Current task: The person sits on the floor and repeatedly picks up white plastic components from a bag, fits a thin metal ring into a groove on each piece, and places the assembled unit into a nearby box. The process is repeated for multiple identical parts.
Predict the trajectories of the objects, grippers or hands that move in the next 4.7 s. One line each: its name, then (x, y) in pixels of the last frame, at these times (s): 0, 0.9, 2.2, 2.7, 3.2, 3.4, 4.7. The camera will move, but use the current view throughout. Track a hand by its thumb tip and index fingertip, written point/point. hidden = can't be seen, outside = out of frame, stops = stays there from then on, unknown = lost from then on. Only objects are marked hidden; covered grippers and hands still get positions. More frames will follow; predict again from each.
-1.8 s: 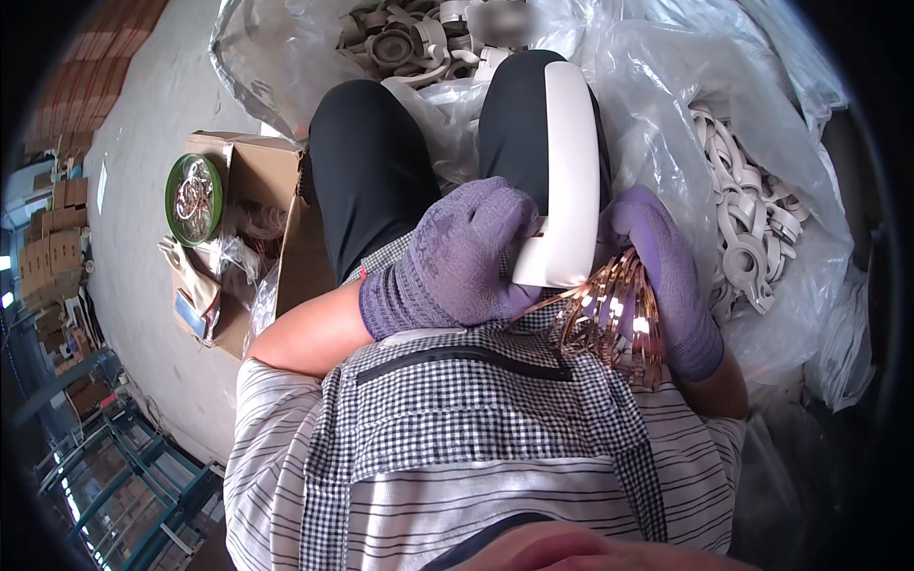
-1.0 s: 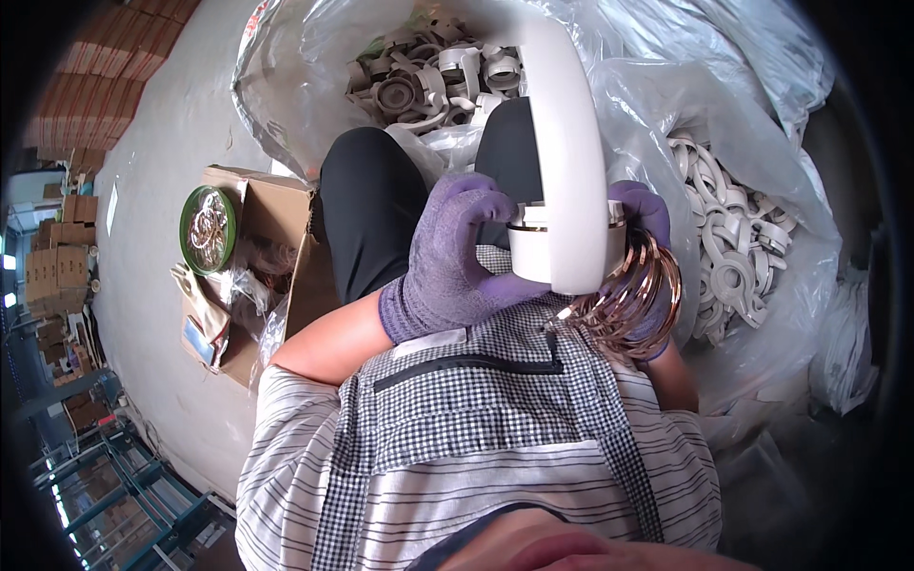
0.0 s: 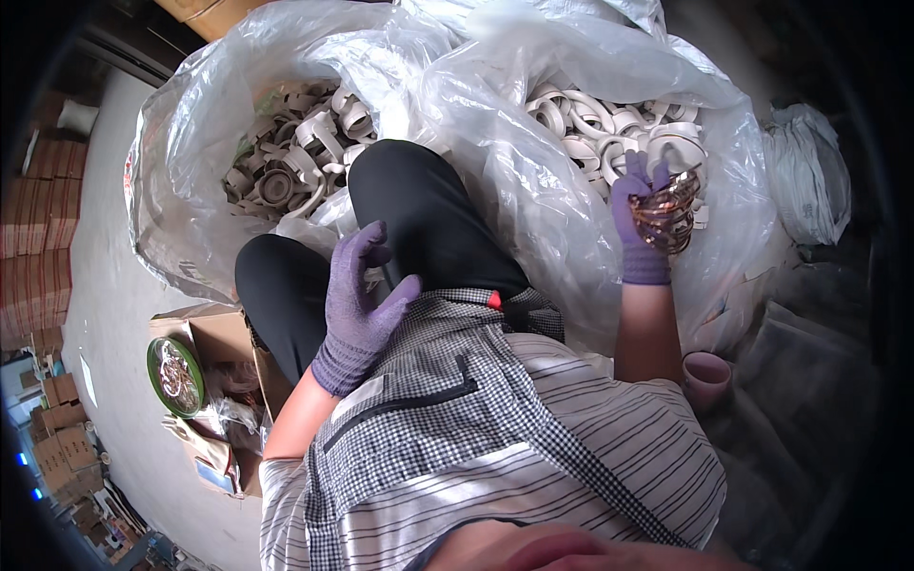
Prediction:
bunch of copper-coloured metal rings: (664, 211) (496, 197) (516, 194) (507, 185) (614, 166) (578, 173) (535, 193)
left hand: (418, 286)/(380, 228) (317, 177)/(308, 170) (429, 232)/(367, 150) (371, 197)/(383, 198) (362, 191)/(388, 192) stops
right hand: (617, 179)/(628, 154) (453, 171)/(426, 157) (466, 147)/(442, 140) (469, 155)/(433, 150) (593, 89)/(582, 103) (562, 116)/(560, 118) (514, 130)/(496, 150)

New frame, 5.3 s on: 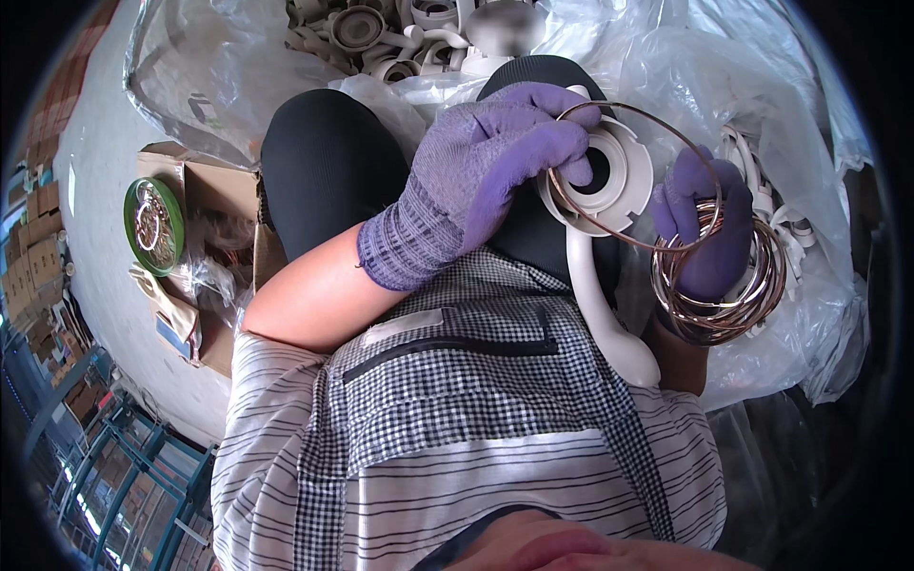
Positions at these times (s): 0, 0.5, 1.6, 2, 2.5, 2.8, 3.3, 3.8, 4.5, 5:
white plastic jug top with handle: (596, 191) (597, 192) (564, 214) (600, 187) (591, 184) (590, 171) (582, 165) (585, 167) (578, 179) (580, 178)
bunch of copper-coloured metal rings: (718, 274) (711, 273) (672, 272) (646, 251) (653, 266) (628, 251) (633, 241) (636, 249) (649, 254) (639, 253)
thin copper-coloured metal ring: (634, 177) (636, 172) (575, 226) (588, 195) (575, 187) (580, 169) (579, 155) (586, 159) (577, 174) (579, 170)
left hand: (563, 161)/(586, 160) (577, 159)/(595, 162) (554, 136)/(544, 118) (581, 102)/(574, 82) (552, 128)/(551, 107) (548, 118)/(546, 98) (532, 135)/(543, 104) (533, 129)/(560, 89) (521, 140)/(557, 98) (514, 150)/(552, 94)
right hand: (739, 182)/(702, 186) (726, 181)/(697, 197) (642, 176)/(624, 162) (650, 195)/(646, 162) (602, 189)/(616, 149) (624, 170)/(621, 133) (621, 187)/(632, 125) (613, 202)/(640, 131) (608, 212)/(618, 130) (598, 223)/(616, 125)

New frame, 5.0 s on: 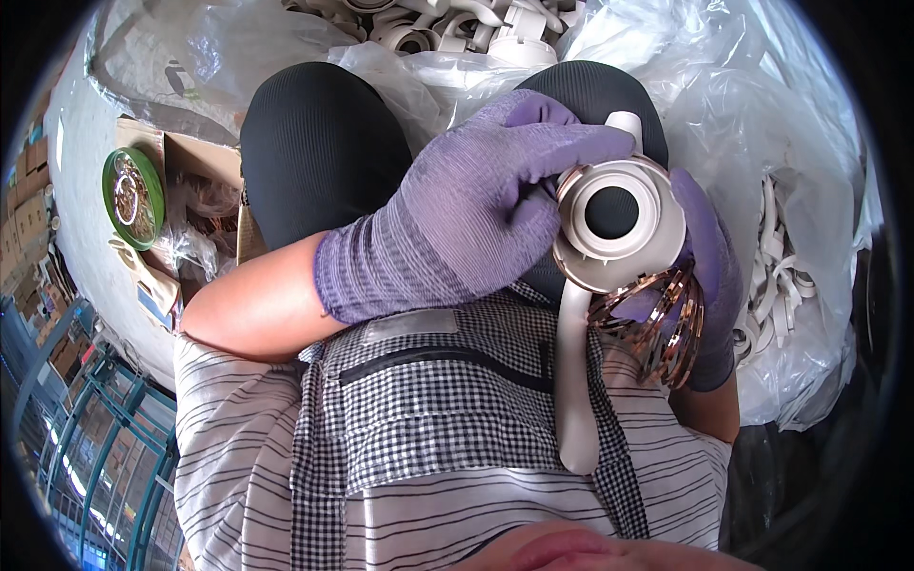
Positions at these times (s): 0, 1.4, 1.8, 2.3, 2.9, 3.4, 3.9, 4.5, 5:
white plastic jug top with handle: (615, 236) (613, 220) (606, 207) (559, 353) (564, 324) (729, 329) (713, 332) (722, 358) (780, 356)
bunch of copper-coloured metal rings: (654, 321) (649, 294) (651, 291) (656, 447) (609, 371) (676, 391) (657, 383) (657, 397) (727, 386)
thin copper-coloured metal ring: (617, 226) (615, 210) (611, 194) (575, 341) (589, 328) (725, 334) (720, 324) (728, 360) (790, 353)
left hand: (553, 196)/(611, 135) (574, 256)/(623, 131) (585, 258)/(613, 118) (471, 408)/(600, 236) (579, 367)/(604, 261) (639, 396)/(725, 331) (661, 370)/(717, 320) (654, 395)/(722, 363) (619, 343)/(670, 293)
right hand: (619, 275)/(666, 177) (629, 221)/(641, 160) (649, 230)/(659, 157) (640, 420)/(680, 371) (627, 321)/(654, 311) (711, 323)/(706, 284) (685, 302)/(664, 277) (692, 312)/(665, 300) (765, 362)/(780, 308)

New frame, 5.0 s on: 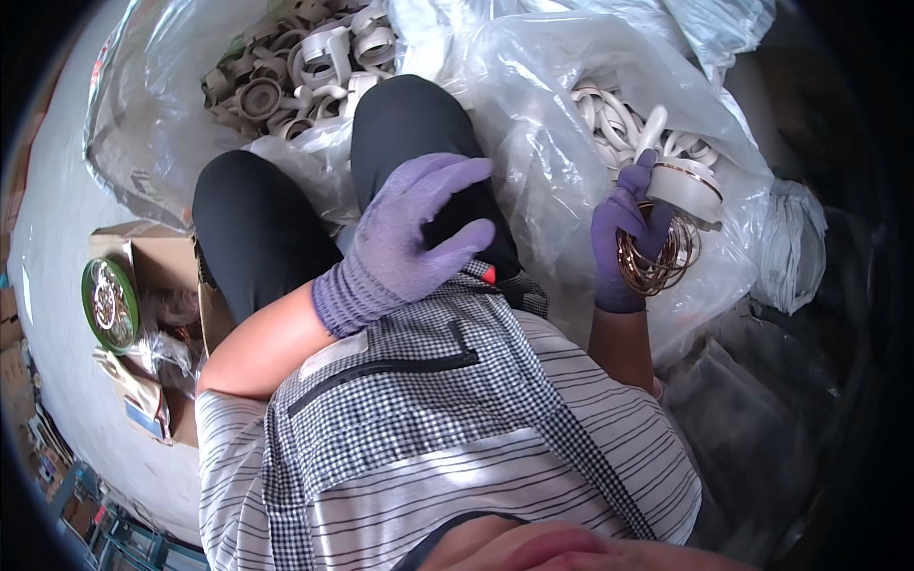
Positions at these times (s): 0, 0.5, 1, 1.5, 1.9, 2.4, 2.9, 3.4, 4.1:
white plastic jug top with handle: hidden hidden hidden (294, 2) (291, 23) (446, 195) (438, 167) stops
bunch of copper-coloured metal rings: (658, 250) (688, 220) (525, 196) (533, 194) (531, 195) (553, 223) (542, 177) (533, 186) (654, 223)
thin copper-coloured metal ring: hidden hidden hidden hidden hidden hidden hidden (494, 137) (469, 131)
left hand: (483, 234)/(486, 168) (444, 214)/(444, 163) (317, 64)/(311, 32) (288, 26)/(276, 2) (293, 63)/outside (418, 164)/(419, 135) (440, 181)/(435, 118) (439, 154)/(441, 156) (406, 134)/(426, 147)
right hand: (674, 202)/(648, 151) (701, 176)/(684, 146) (499, 135)/(460, 127) (507, 136)/(470, 121) (501, 135)/(469, 121) (527, 138)/(499, 116) (503, 107)/(488, 85) (525, 116)/(511, 90) (670, 157)/(681, 161)

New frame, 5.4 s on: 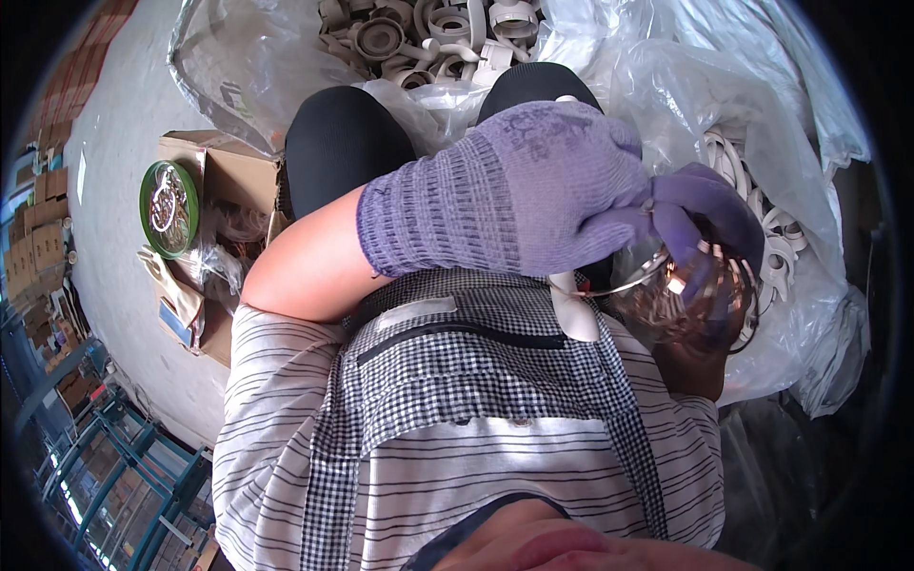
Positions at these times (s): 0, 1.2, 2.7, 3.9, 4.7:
white plastic jug top with handle: (571, 297) (572, 184) (593, 160) (580, 169) (568, 183)
bunch of copper-coloured metal rings: (693, 297) (635, 244) (651, 207) (673, 186) (655, 204)
thin copper-coloured metal ring: (614, 257) (577, 172) (591, 147) (583, 148) (572, 164)
left hand: (634, 229)/(614, 203) (542, 134)/(553, 106) (569, 179)/(569, 92) (565, 204)/(567, 93) (554, 224)/(556, 103)
right hand: (679, 205)/(679, 167) (615, 180)/(619, 144) (599, 201)/(620, 114) (618, 153)/(604, 111) (593, 170)/(582, 122)

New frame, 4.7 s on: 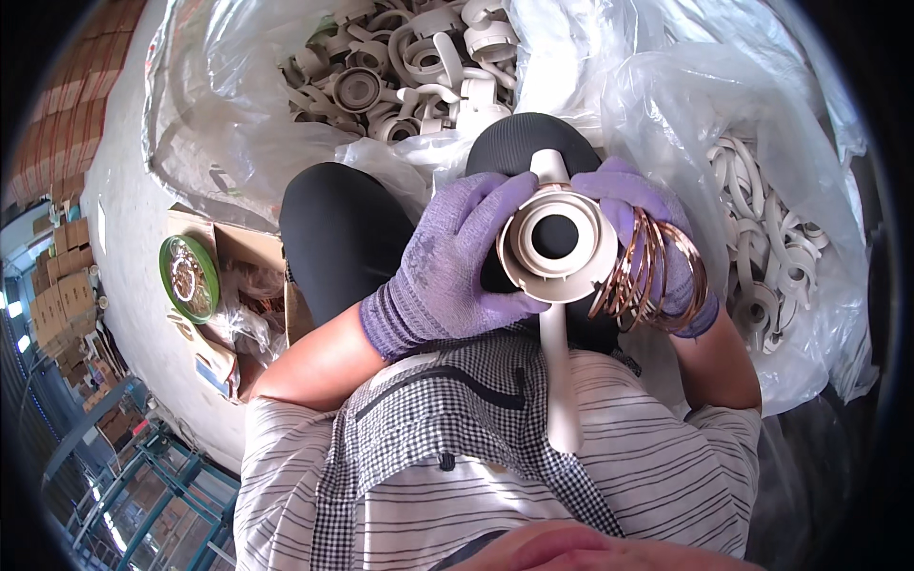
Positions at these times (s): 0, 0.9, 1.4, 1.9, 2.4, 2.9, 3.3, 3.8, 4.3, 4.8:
white plastic jug top with handle: (557, 254) (525, 285) (528, 312) (629, 370) (703, 229) hidden hidden hidden hidden hidden
white plastic jug top with handle: (430, 60) (430, 60) (430, 60) (430, 60) (430, 60) (430, 60) (432, 60) (494, 116) (571, 285) (564, 271)
bunch of copper-coloured metal rings: (650, 271) (592, 349) (650, 379) (639, 432) (704, 317) (815, 301) (767, 312) (717, 318) (667, 281) (670, 278)
thin copper-coloured metal ring: (557, 240) (527, 274) (548, 298) (625, 378) (712, 219) hidden hidden hidden hidden hidden
left hand: (543, 303)/(531, 177) (526, 347)/(517, 198) (527, 380)/(524, 215) (539, 502)/(579, 328) (561, 284)/(558, 153) (386, 72)/(364, 53) (432, 95)/(415, 91) (493, 319)/(522, 276) (545, 347)/(576, 246) (572, 317)/(575, 193)
right hand: (581, 240)/(566, 184) (539, 316)/(555, 222) (615, 309)/(611, 231) (635, 379)/(692, 253) (706, 270)/(744, 223) (809, 300)/(825, 294) (802, 295)/(819, 264) (755, 238)/(745, 181) (671, 201)/(646, 155) (710, 202)/(674, 152)

